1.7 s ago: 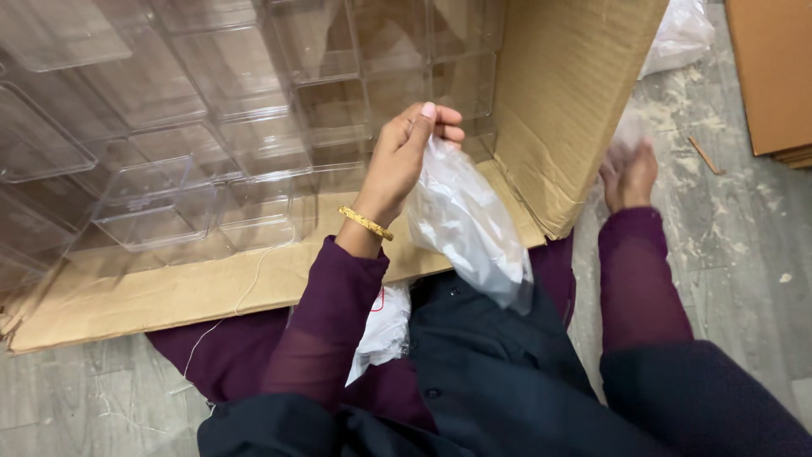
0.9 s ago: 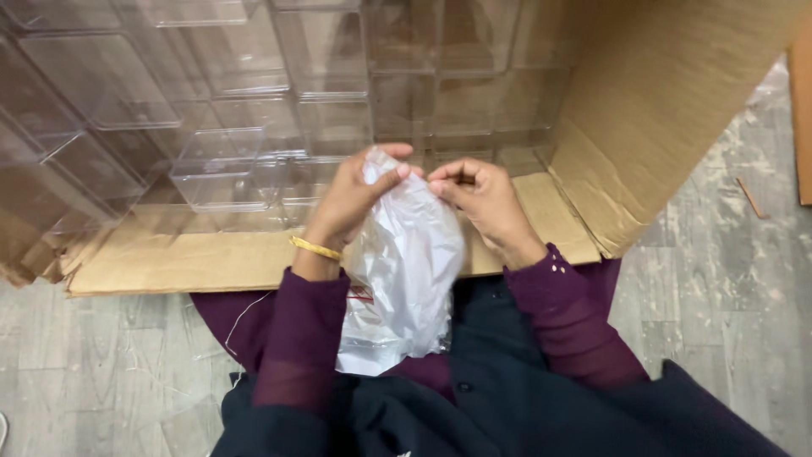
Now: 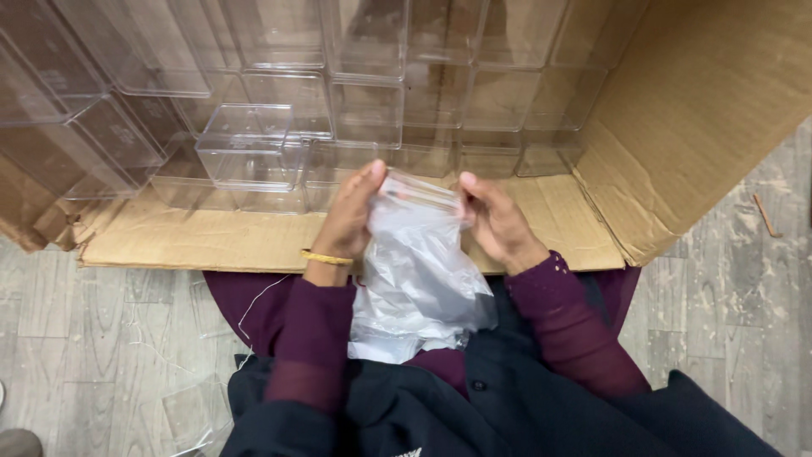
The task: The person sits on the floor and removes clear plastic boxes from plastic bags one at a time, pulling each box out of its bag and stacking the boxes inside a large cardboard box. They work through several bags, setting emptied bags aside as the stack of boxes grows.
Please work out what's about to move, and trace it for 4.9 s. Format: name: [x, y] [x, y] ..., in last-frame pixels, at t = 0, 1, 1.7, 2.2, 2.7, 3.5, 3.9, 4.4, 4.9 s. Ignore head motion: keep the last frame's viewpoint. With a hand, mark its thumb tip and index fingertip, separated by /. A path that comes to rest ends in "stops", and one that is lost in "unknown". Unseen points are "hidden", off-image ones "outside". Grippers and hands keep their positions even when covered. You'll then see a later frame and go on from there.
bunch of thin plastic bags: [419, 273] [297, 270] [362, 276] [379, 296] [405, 291] [448, 283] [456, 288] [441, 295] [407, 310]
clear plastic box: [251, 149] [255, 160] [355, 192] [375, 214] [427, 357] hidden hidden hidden hidden
single clear plastic bag: [419, 235] [285, 234] [366, 239] [392, 259] [433, 314] hidden hidden hidden hidden
single clear plastic bag: hidden hidden hidden hidden hidden hidden hidden [448, 270] [411, 278]
left hand: [380, 169]/[388, 184] [215, 205]/[214, 198] [300, 170]/[309, 172] [316, 188]/[317, 193] [427, 185]/[419, 186] [436, 199]/[440, 195] [439, 194]/[454, 199] [424, 203]/[428, 220] [366, 233]/[355, 246]
right hand: [466, 170]/[462, 203] [316, 160]/[304, 141] [396, 149]/[391, 148] [404, 174]/[403, 165] [463, 262]/[429, 261] [808, 126]/[788, 133] [477, 225]/[473, 195] [471, 211]/[467, 227] [501, 210]/[488, 231]

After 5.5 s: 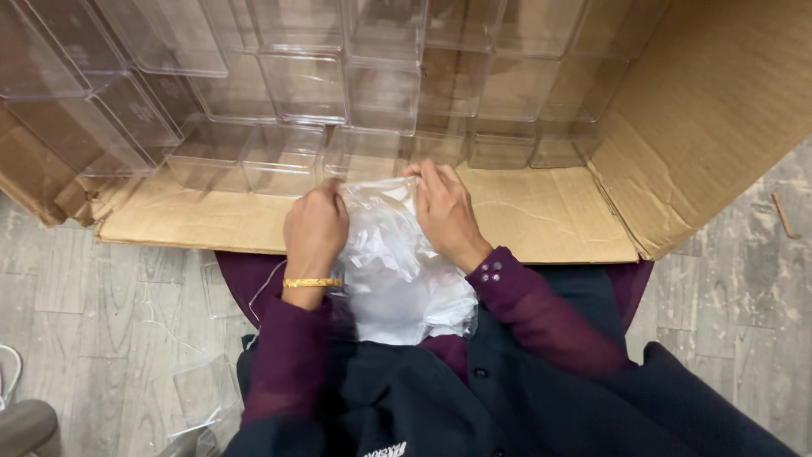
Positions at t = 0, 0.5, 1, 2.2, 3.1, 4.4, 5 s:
bunch of thin plastic bags: [387, 273] [398, 266] [407, 264] [382, 301] [392, 320] [427, 294] [423, 289]
clear plastic box: [365, 159] [406, 162] [407, 162] [441, 197] [464, 200] [465, 206] [457, 194]
single clear plastic bag: [393, 248] [406, 235] [414, 226] [264, 261] [284, 229] [303, 254] [304, 243]
left hand: [332, 195]/[333, 190] [357, 180]/[351, 182] [368, 164]/[372, 151] [414, 197]/[411, 195] [450, 259]/[432, 149] [469, 250]/[434, 160] [469, 214]/[436, 150]
right hand: [421, 183]/[413, 174] [457, 176]/[450, 148] [450, 157]/[440, 144] [443, 235]/[458, 180] [483, 254]/[484, 138] [476, 265]/[470, 155] [471, 249]/[480, 147]

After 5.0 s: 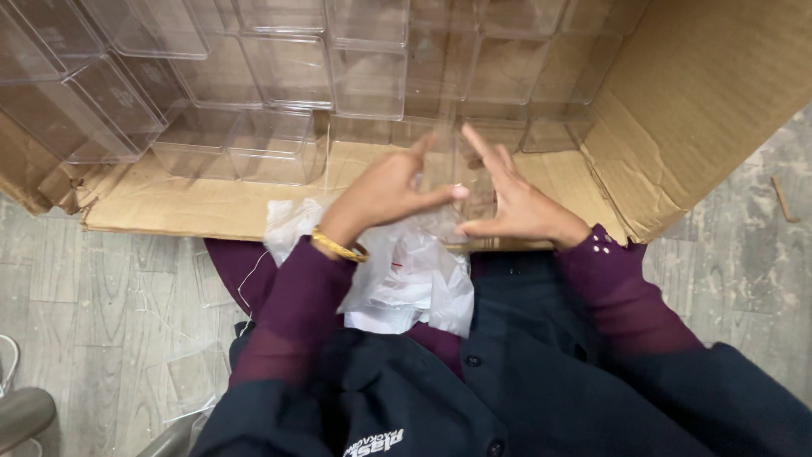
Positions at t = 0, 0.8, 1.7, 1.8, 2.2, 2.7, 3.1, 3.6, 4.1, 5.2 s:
bunch of thin plastic bags: [412, 273] [377, 255] [389, 266] [390, 258] [383, 221] [398, 232] [410, 247] [408, 262] hidden [356, 218]
clear plastic box: [444, 178] [424, 192] hidden hidden hidden hidden hidden [442, 160] [402, 243] hidden
single clear plastic bag: [292, 228] [455, 262] [447, 223] [445, 214] [443, 180] [458, 175] [461, 168] [457, 106] [399, 210] hidden
left hand: [457, 198]/[425, 134] [400, 147]/[404, 138] [405, 149]/[392, 159] [402, 138]/[392, 145] [398, 111]/[383, 116] [393, 113]/[400, 124] [399, 118]/[404, 125] [399, 144]/[392, 155] [374, 93]/[366, 92] [318, 125]/[323, 105]
right hand: [460, 233]/[466, 129] [431, 165]/[422, 168] [533, 125]/[520, 131] [526, 113]/[516, 120] [487, 121]/[484, 104] [470, 117]/[465, 117] [476, 108]/[466, 112] [465, 141]/[466, 123] [409, 177]/[398, 179] [675, 107]/[676, 82]

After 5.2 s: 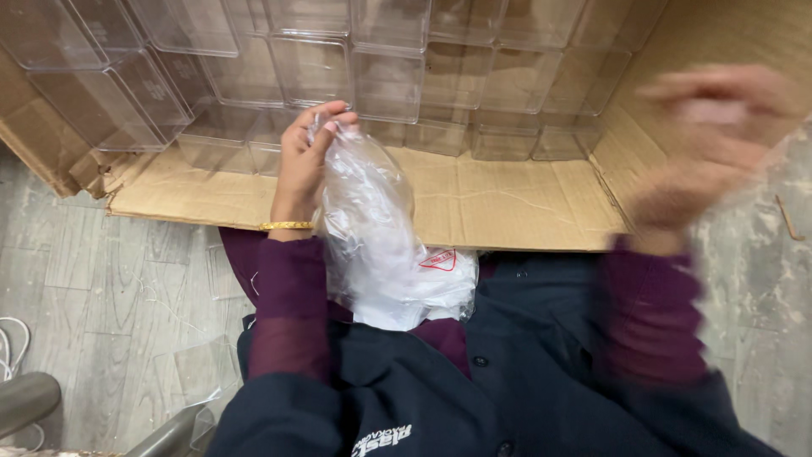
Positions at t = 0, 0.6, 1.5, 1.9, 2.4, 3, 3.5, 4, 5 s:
bunch of thin plastic bags: [368, 216] [393, 236] [374, 263] [323, 250] [334, 257] [247, 274] [300, 224] [337, 236] [340, 220]
clear plastic box: [277, 143] [277, 143] [277, 143] [277, 143] [312, 138] [313, 140] [351, 139] [388, 172] [404, 169]
single clear plastic bag: hidden hidden [371, 218] [319, 217] [335, 212] hidden hidden [243, 251] [230, 220]
left hand: [337, 125]/[343, 106] [376, 142]/[373, 137] [308, 158]/[307, 173] [254, 178]/[248, 177] [282, 161]/[278, 160] [194, 205]/[184, 198] [341, 178]/[308, 126] [386, 221]/[363, 138] [388, 227]/[383, 126]
right hand: [683, 116]/[685, 93] [405, 152]/[401, 150] [449, 136]/[436, 159] [339, 163]/[340, 165] [365, 148]/[357, 127] [330, 155]/[325, 107] [370, 170]/[371, 130] [418, 195]/[408, 155] [423, 226]/[416, 111]

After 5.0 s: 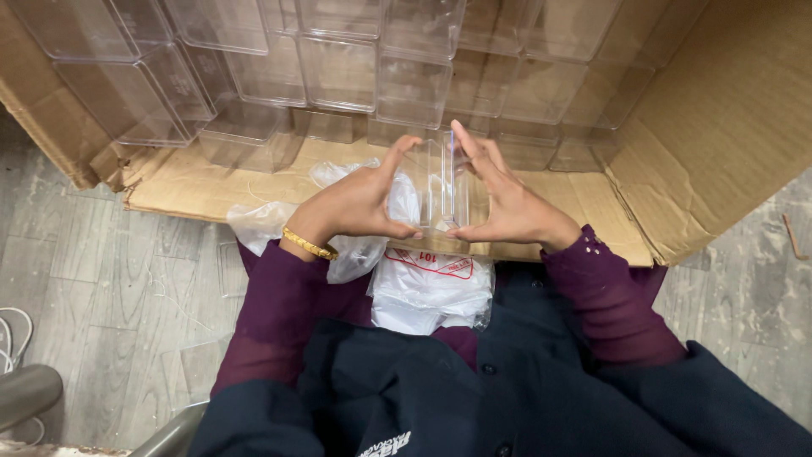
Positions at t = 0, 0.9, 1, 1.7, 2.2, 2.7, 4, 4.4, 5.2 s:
bunch of thin plastic bags: [368, 228] [371, 234] [373, 235] [341, 239] [388, 279] [380, 273] [387, 224] [393, 238] [414, 250]
clear plastic box: [439, 182] [437, 191] [437, 191] [425, 150] hidden hidden [422, 159] [431, 169] [479, 148]
single clear plastic bag: [260, 225] [261, 233] [262, 233] [380, 220] [471, 210] [457, 187] [441, 92] [452, 90] [482, 139]
left hand: [415, 238]/[415, 136] [419, 238]/[416, 141] [429, 235]/[418, 137] [402, 189]/[385, 154] [386, 214]/[428, 186] [384, 178]/[405, 160] [378, 128]/[376, 105] [389, 127]/[389, 121] [419, 114]/[416, 109]
right hand: [451, 238]/[453, 124] [447, 247]/[444, 134] [448, 244]/[444, 134] [435, 194]/[441, 123] [443, 143]/[419, 140] [461, 171]/[433, 173] [471, 133]/[475, 124] [471, 130]/[465, 128] [517, 100]/[506, 90]

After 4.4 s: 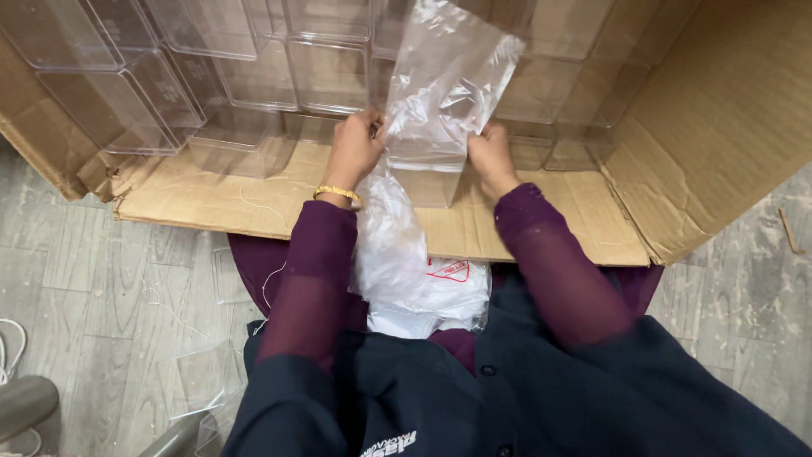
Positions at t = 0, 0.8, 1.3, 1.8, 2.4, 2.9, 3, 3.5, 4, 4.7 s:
bunch of thin plastic bags: [388, 241] [408, 254] [431, 237] [409, 233] [417, 248] [352, 243] [349, 229] [365, 210] [368, 210] [370, 222]
clear plastic box: [425, 171] [471, 150] [497, 271] [696, 253] hidden hidden hidden hidden hidden hidden
clear plastic box: [330, 76] [330, 76] [330, 76] [330, 76] [330, 76] [330, 76] [330, 76] [330, 76] [332, 82] [346, 107]
clear plastic box: [405, 92] [405, 92] [405, 92] [405, 92] [405, 92] [405, 92] [405, 92] [405, 92] [408, 97] [443, 132]
single clear plastic bag: [444, 91] [474, 141] [508, 234] [709, 268] hidden hidden hidden hidden hidden hidden
left hand: [382, 130]/[381, 123] [410, 118]/[407, 113] [473, 122]/[472, 113] [435, 167]/[438, 169] [439, 174]/[441, 175] [333, 143]/[335, 142] [316, 134]/[319, 129] [312, 121]/[296, 106] [305, 124]/[306, 110] [314, 127]/[303, 118]
right hand: [464, 131]/[458, 128] [509, 101]/[498, 91] [551, 205]/[523, 214] [756, 297]/[726, 281] [775, 83]/[744, 78] outside [710, 146]/[736, 134] [429, 114]/[449, 72] [417, 112]/[451, 67] [449, 138]/[473, 90]

